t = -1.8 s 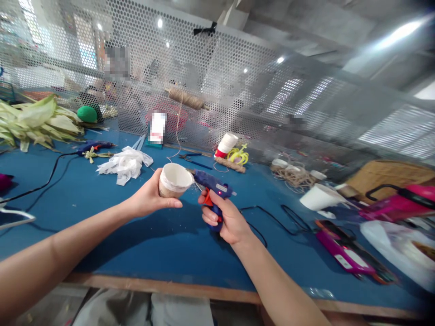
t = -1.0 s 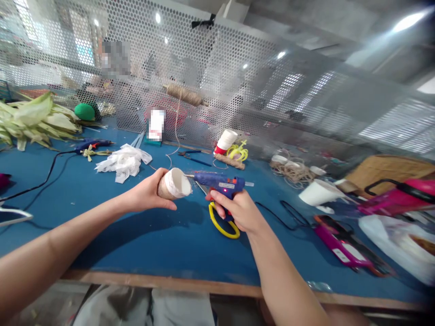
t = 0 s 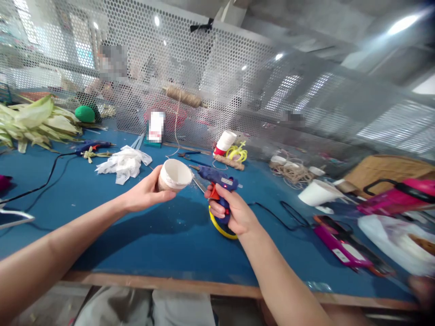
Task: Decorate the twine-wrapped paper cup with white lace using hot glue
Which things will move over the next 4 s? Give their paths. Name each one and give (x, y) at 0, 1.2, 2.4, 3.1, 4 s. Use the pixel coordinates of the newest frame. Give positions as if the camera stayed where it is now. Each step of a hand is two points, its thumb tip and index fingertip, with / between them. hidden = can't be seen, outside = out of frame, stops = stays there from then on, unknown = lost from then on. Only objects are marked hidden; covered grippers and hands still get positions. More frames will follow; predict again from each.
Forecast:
blue hot glue gun: (218, 180) (216, 186) (209, 183) (215, 185) (218, 191)
left hand: (176, 192)/(176, 170) (177, 196)/(173, 175) (180, 204)/(169, 172) (178, 200)/(168, 171) (177, 199)/(167, 173)
right hand: (215, 184)/(210, 190) (205, 194)/(212, 210) (207, 185)/(204, 191) (206, 191)/(201, 200) (207, 197)/(210, 203)

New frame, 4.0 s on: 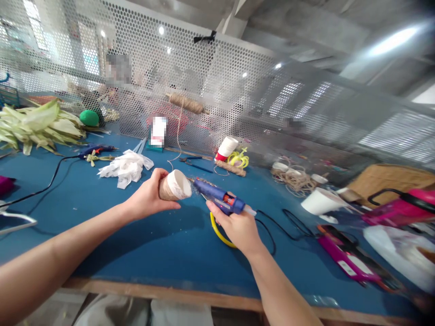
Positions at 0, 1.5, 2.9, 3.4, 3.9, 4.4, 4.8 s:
blue hot glue gun: (220, 198) (220, 199) (213, 191) (221, 194) (222, 189) (214, 190) (224, 192)
left hand: (179, 205)/(169, 178) (176, 200)/(165, 174) (180, 206)/(178, 177) (180, 202)/(172, 179) (181, 203)/(174, 176) stops
right hand: (208, 204)/(212, 210) (208, 203)/(210, 202) (212, 197)/(208, 204) (208, 200)/(217, 216) (216, 194)/(211, 206) (212, 196)/(207, 205) (209, 198)/(208, 207)

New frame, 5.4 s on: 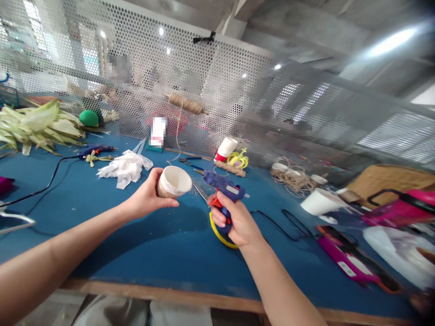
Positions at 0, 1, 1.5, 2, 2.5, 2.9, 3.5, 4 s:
blue hot glue gun: (223, 188) (223, 194) (219, 197) (225, 192) (228, 195) stops
right hand: (215, 193)/(210, 203) (209, 201)/(209, 210) (208, 205)/(222, 225) (212, 202)/(219, 220) (215, 201)/(227, 220) (214, 203)/(228, 221) stops

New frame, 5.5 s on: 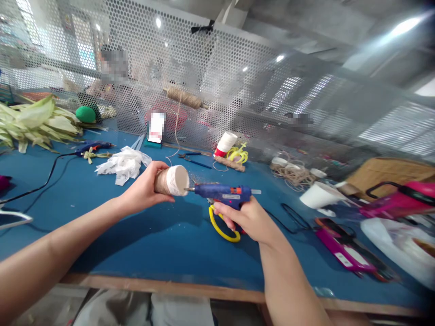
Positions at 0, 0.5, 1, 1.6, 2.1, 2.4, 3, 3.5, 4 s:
twine-wrapped paper cup with white lace: (172, 181) (175, 181) (174, 189) (173, 192) (173, 188) (177, 193) (175, 191) (178, 199) (178, 200)
blue hot glue gun: (225, 194) (235, 186) (228, 190) (225, 193) (225, 198) (233, 187) (224, 187) (217, 189) (222, 190)
left hand: (173, 198)/(168, 170) (172, 195)/(173, 169) (174, 207)/(172, 181) (171, 210)/(172, 184) (173, 208)/(177, 183) (170, 213)/(183, 192) (166, 213)/(184, 189) (166, 222)/(187, 198) (165, 222)/(187, 199)
right hand: (214, 203)/(220, 214) (222, 194)/(218, 202) (216, 198)/(218, 207) (215, 204)/(223, 213) (216, 208)/(219, 216) (224, 195)/(221, 200) (218, 196)/(216, 205) (214, 198)/(211, 204) (218, 201)/(215, 208)

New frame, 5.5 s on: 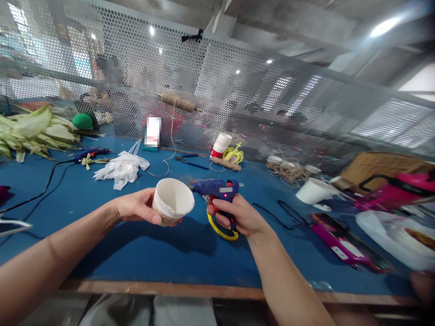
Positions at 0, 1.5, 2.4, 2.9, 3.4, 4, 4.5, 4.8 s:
twine-wrapped paper cup with white lace: (173, 201) (168, 196) (168, 190) (170, 182) stops
left hand: (159, 224)/(182, 202) (164, 208)/(174, 198) (169, 207)/(172, 183) (168, 197)/(170, 173) (166, 192)/(164, 170) (170, 198)/(165, 175) (171, 201)/(172, 172) (168, 196)/(170, 171)

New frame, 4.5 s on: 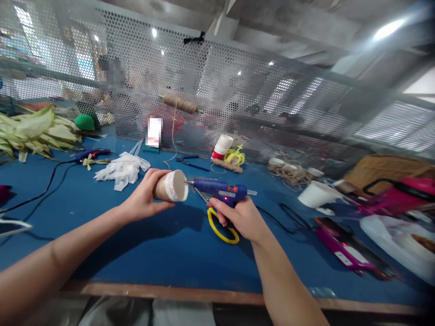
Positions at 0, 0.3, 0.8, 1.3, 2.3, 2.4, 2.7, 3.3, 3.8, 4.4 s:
twine-wrapped paper cup with white lace: (171, 187) (171, 184) (170, 183) (169, 184) (165, 180) stops
blue hot glue gun: (223, 191) (222, 191) (219, 191) (215, 193) (208, 196) (209, 195) (209, 195) (211, 193) stops
left hand: (171, 202)/(173, 173) (169, 197)/(170, 173) (169, 194)/(168, 171) (169, 199)/(167, 169) (162, 190)/(162, 166) (163, 190)/(162, 168) (167, 192)/(157, 172) (166, 191)/(161, 169) (168, 194)/(157, 174) (163, 191)/(158, 173)
right hand: (211, 198)/(211, 209) (211, 200)/(211, 209) (209, 200)/(209, 210) (204, 201)/(206, 213) (200, 204)/(199, 214) (200, 205)/(198, 215) (199, 204)/(197, 213) (200, 200)/(197, 209) (202, 198)/(198, 207) (202, 201)/(201, 211)

